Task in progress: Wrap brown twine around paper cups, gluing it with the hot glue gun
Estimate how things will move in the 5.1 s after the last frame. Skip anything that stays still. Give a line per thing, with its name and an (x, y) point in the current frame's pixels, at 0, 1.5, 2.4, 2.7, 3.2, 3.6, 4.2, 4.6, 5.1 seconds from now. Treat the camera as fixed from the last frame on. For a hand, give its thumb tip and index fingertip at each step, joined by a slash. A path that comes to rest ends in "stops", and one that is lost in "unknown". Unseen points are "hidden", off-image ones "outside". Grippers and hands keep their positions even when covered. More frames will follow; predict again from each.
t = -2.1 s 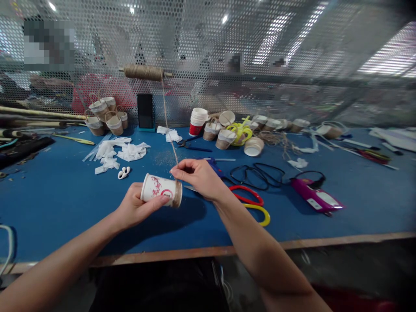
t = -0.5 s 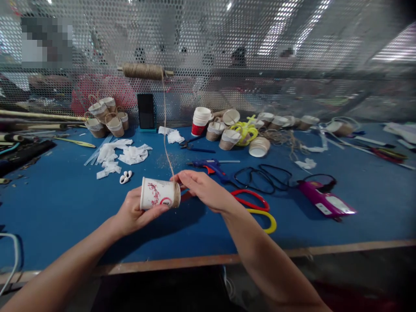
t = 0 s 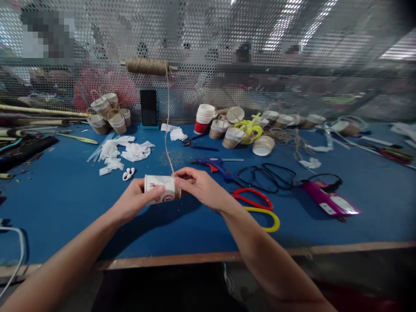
white paper cup with pink print: (162, 188) (168, 189) (167, 186) (171, 189) (172, 191) (169, 190) (161, 181) (159, 177) (160, 176)
blue hot glue gun: (214, 165) (214, 165) (221, 141) (189, 155) (175, 165) (186, 159) (208, 164) (205, 173) (203, 174)
strand of brown twine: (168, 153) (172, 151) (170, 152) (170, 159) (169, 142) (169, 142) (159, 146) stops
left hand: (167, 189)/(171, 188) (178, 195)/(177, 188) (176, 188)/(177, 183) (179, 185)/(177, 192) (179, 186)/(172, 192) (177, 185)/(174, 191) (166, 177)/(166, 182) (166, 173)/(168, 177) (167, 174)/(171, 177)
right hand: (173, 180)/(171, 178) (177, 174)/(175, 174) (208, 157)/(207, 159) (181, 172)/(176, 167) (176, 184)/(170, 176) (186, 177)/(183, 170) (199, 177)/(200, 179) (198, 181)/(197, 178) (197, 182)/(195, 179)

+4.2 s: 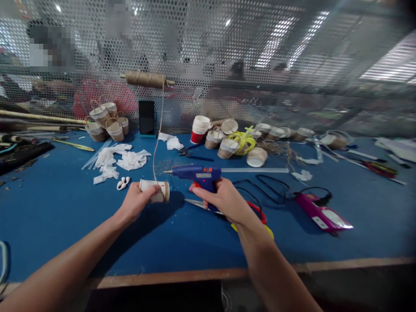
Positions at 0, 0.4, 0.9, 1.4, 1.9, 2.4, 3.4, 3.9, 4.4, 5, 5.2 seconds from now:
blue hot glue gun: (201, 176) (198, 185) (196, 186) (195, 189) (197, 190) (196, 192) (196, 196) (196, 198) (200, 194) (203, 192) (204, 192)
right hand: (192, 189)/(193, 191) (192, 192)/(190, 189) (190, 194)/(188, 190) (191, 196)/(189, 192) (193, 195)/(190, 194) (193, 196)/(191, 197) (194, 201)/(197, 204) (194, 202)/(198, 208) (196, 200)/(196, 202) (197, 198)/(194, 197) (196, 200)/(193, 200)

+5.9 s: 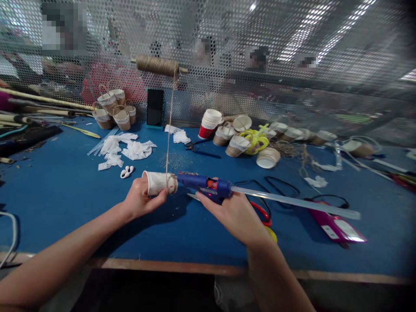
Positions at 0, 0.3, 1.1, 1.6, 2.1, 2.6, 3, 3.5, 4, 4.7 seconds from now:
white paper cup with pink print: (161, 183) (159, 182) (158, 181) (161, 184) (159, 178) (157, 177) (161, 186) (163, 191) (165, 196) (165, 197)
blue hot glue gun: (208, 185) (209, 186) (210, 190) (210, 186) (209, 191) (214, 185) (221, 160) (216, 171) stops
strand of brown twine: (168, 152) (165, 150) (163, 147) (169, 149) (161, 147) (158, 147) (168, 153) (171, 156) (184, 157) (181, 159)
left hand: (167, 190)/(170, 192) (165, 188)/(168, 191) (165, 187)/(167, 190) (167, 191)/(170, 193) (165, 181)/(167, 184) (162, 177)/(166, 179) (166, 191)/(166, 195) (168, 197)/(168, 204) (172, 194)/(170, 198) (171, 199)/(173, 200)
right hand: (200, 193)/(198, 192) (201, 195)/(197, 193) (203, 195)/(199, 194) (203, 196)/(197, 194) (202, 196)/(199, 195) (205, 193)/(206, 190) (215, 162)/(221, 170) (184, 169)/(182, 171) (178, 175)/(180, 179) (175, 176)/(177, 180)

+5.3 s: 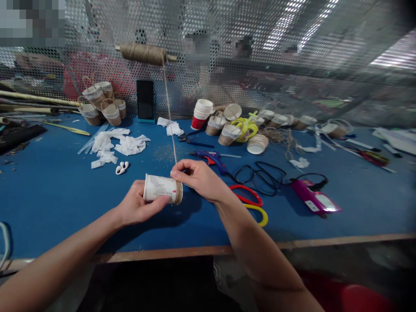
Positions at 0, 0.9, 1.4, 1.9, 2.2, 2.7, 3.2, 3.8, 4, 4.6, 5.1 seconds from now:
white paper cup with pink print: (163, 189) (159, 182) (163, 183) (163, 190) (161, 208) (158, 184) (158, 179) stops
spool of brown twine: (144, 54) (144, 54) (144, 54) (140, 46) (154, 47) (134, 49) (144, 53) stops
strand of brown twine: (175, 152) (170, 149) (171, 147) (161, 151) (152, 155) (143, 153) stops
left hand: (168, 198)/(166, 205) (163, 177)/(166, 177) (167, 184)/(170, 183) (166, 194)/(169, 194) (158, 213)/(160, 215) (162, 185)/(163, 182) (162, 178)/(163, 175) (162, 183)/(165, 178) stops
right hand: (170, 174)/(172, 176) (173, 181)/(180, 185) (172, 115)/(174, 129) (158, 132)/(149, 131) (168, 198)/(167, 202) (173, 168)/(168, 164) (184, 168)/(187, 171) (185, 168)/(192, 172) (186, 164)/(188, 173) (182, 168)/(180, 172) (183, 170)/(183, 173)

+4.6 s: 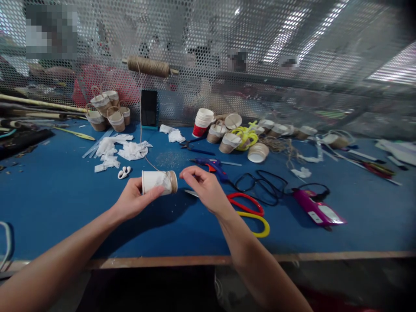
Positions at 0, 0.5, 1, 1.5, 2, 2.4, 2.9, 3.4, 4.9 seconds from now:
white paper cup with pink print: (159, 183) (161, 181) (159, 183) (161, 181) (157, 175) stops
blue hot glue gun: (213, 166) (213, 166) (212, 164) (211, 158) (205, 175) (205, 177) (205, 178) (206, 181) (205, 186)
left hand: (164, 189)/(165, 184) (164, 191)/(168, 185) (161, 182)/(166, 185) (163, 193)/(168, 190) (160, 187)/(164, 183) (160, 186)/(164, 182) (160, 186)/(165, 183) (159, 183)/(163, 181) (159, 176)/(163, 178)
right hand: (183, 174)/(181, 178) (183, 176)/(184, 179) (211, 166)/(216, 168) (197, 170)/(196, 172) (194, 185)/(199, 193) (197, 189)/(194, 197) (197, 188)/(194, 195) (200, 192)/(193, 195) (203, 192)/(198, 197)

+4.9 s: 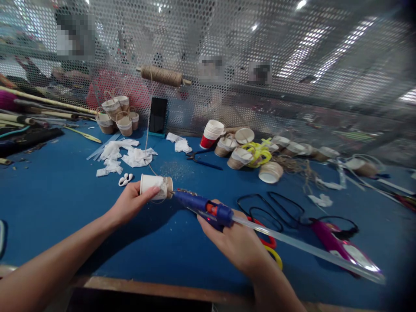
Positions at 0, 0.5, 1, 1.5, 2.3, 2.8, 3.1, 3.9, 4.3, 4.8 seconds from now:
white paper cup with pink print: (157, 187) (156, 188) (156, 187) (157, 188) (159, 191) (158, 189) (156, 186) (157, 187) (158, 194) (162, 212)
blue hot glue gun: (208, 209) (206, 210) (207, 210) (207, 207) (212, 200) (214, 200) (217, 196) (225, 186) (213, 174) (210, 182)
strand of brown twine: (148, 162) (148, 164) (148, 163) (148, 164) (148, 165) (147, 164) (148, 164) (147, 164) (146, 167) (145, 171)
left hand: (159, 189)/(164, 190) (158, 189)/(163, 190) (159, 191)/(162, 194) (159, 194)/(161, 197) (162, 205)/(166, 202) (160, 202)/(166, 199) (159, 198)/(164, 196) (158, 197)/(161, 197) (161, 205)/(165, 205) (161, 228)/(166, 233)

